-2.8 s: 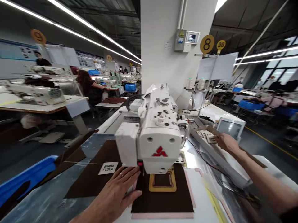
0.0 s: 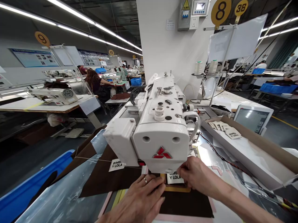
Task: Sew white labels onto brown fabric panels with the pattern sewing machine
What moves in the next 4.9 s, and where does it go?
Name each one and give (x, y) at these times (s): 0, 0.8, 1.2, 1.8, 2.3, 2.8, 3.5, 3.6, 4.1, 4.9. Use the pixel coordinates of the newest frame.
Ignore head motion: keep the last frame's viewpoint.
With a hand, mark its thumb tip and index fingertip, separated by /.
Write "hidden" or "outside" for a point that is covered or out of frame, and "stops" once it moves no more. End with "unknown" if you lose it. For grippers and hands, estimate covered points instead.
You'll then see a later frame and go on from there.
left hand: (162, 197)/(169, 187) (164, 198)/(170, 183) (169, 198)/(173, 184) (169, 196)/(172, 183) (169, 195)/(172, 184) (161, 203)/(171, 186) (162, 206)/(170, 185) (161, 205)/(170, 183) (163, 197)/(171, 185) (172, 210)/(178, 185)
right hand: (181, 171)/(185, 177) (180, 173)/(183, 176) (181, 173)/(183, 177) (180, 174)/(183, 179) (179, 172)/(176, 177) (174, 179)/(171, 180) (175, 178)/(173, 179) (176, 178)/(173, 178) (182, 176)/(176, 177) (185, 195)/(179, 187)

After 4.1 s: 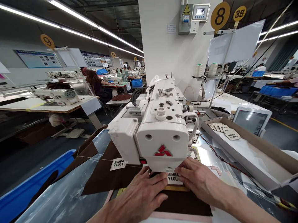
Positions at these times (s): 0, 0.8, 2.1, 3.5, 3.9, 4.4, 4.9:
white BIMBA Y LOLA label: (174, 178) (174, 176) (177, 174) (167, 176) (168, 178) (168, 179) (167, 173)
brown fabric panel: (178, 197) (178, 197) (178, 197) (166, 194) (162, 193) (161, 193) (159, 183)
left hand: (163, 195)/(171, 184) (172, 208)/(177, 184) (181, 220)/(180, 179) (164, 220)/(173, 183) (151, 200)/(157, 177) (152, 205)/(159, 177) (151, 194)/(157, 174)
right hand: (181, 175)/(175, 176) (184, 194)/(179, 186) (184, 186)/(180, 185) (172, 204)/(166, 182) (172, 202)/(166, 182) (173, 203)/(166, 183) (171, 189)/(166, 177)

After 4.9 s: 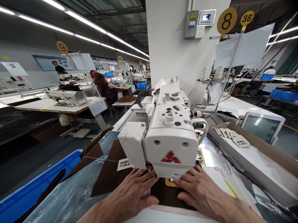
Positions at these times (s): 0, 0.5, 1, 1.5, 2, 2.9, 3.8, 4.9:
white BIMBA Y LOLA label: (172, 179) (172, 179) (172, 179) (163, 183) (169, 182) (170, 183) (169, 183) (169, 181)
brown fabric panel: (166, 190) (166, 188) (166, 189) (160, 201) (168, 200) (168, 201) (166, 201) (175, 194)
left hand: (156, 200)/(162, 179) (155, 197)/(158, 177) (147, 205)/(153, 184) (146, 203)/(155, 187) (160, 204)/(170, 187) (158, 206)/(171, 184) (159, 207)/(172, 186) (157, 200)/(171, 184)
right hand: (177, 196)/(172, 183) (178, 193)/(174, 184) (182, 200)/(175, 181) (174, 220)/(167, 194) (172, 219)/(168, 192) (175, 212)/(172, 196) (173, 218)/(168, 195) (193, 215)/(187, 195)

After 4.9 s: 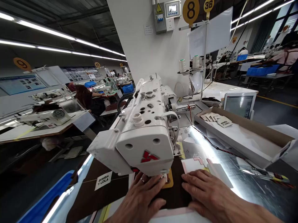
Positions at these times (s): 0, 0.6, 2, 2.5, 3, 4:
white BIMBA Y LOLA label: (164, 178) hidden (169, 176) (166, 206) outside outside
brown fabric panel: (171, 189) (168, 181) (173, 189) (170, 215) outside outside
left hand: (156, 199)/(166, 180) (163, 199)/(162, 173) (153, 200)/(160, 199) outside outside outside
right hand: (188, 204)/(181, 187) (187, 206)/(182, 186) (195, 192)/(191, 192) unknown

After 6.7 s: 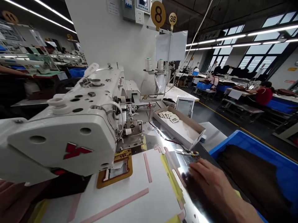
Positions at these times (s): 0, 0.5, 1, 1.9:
right hand: (192, 168)/(187, 167) (155, 182)/(149, 182) (125, 205)/(119, 201) (127, 207)/(120, 191)

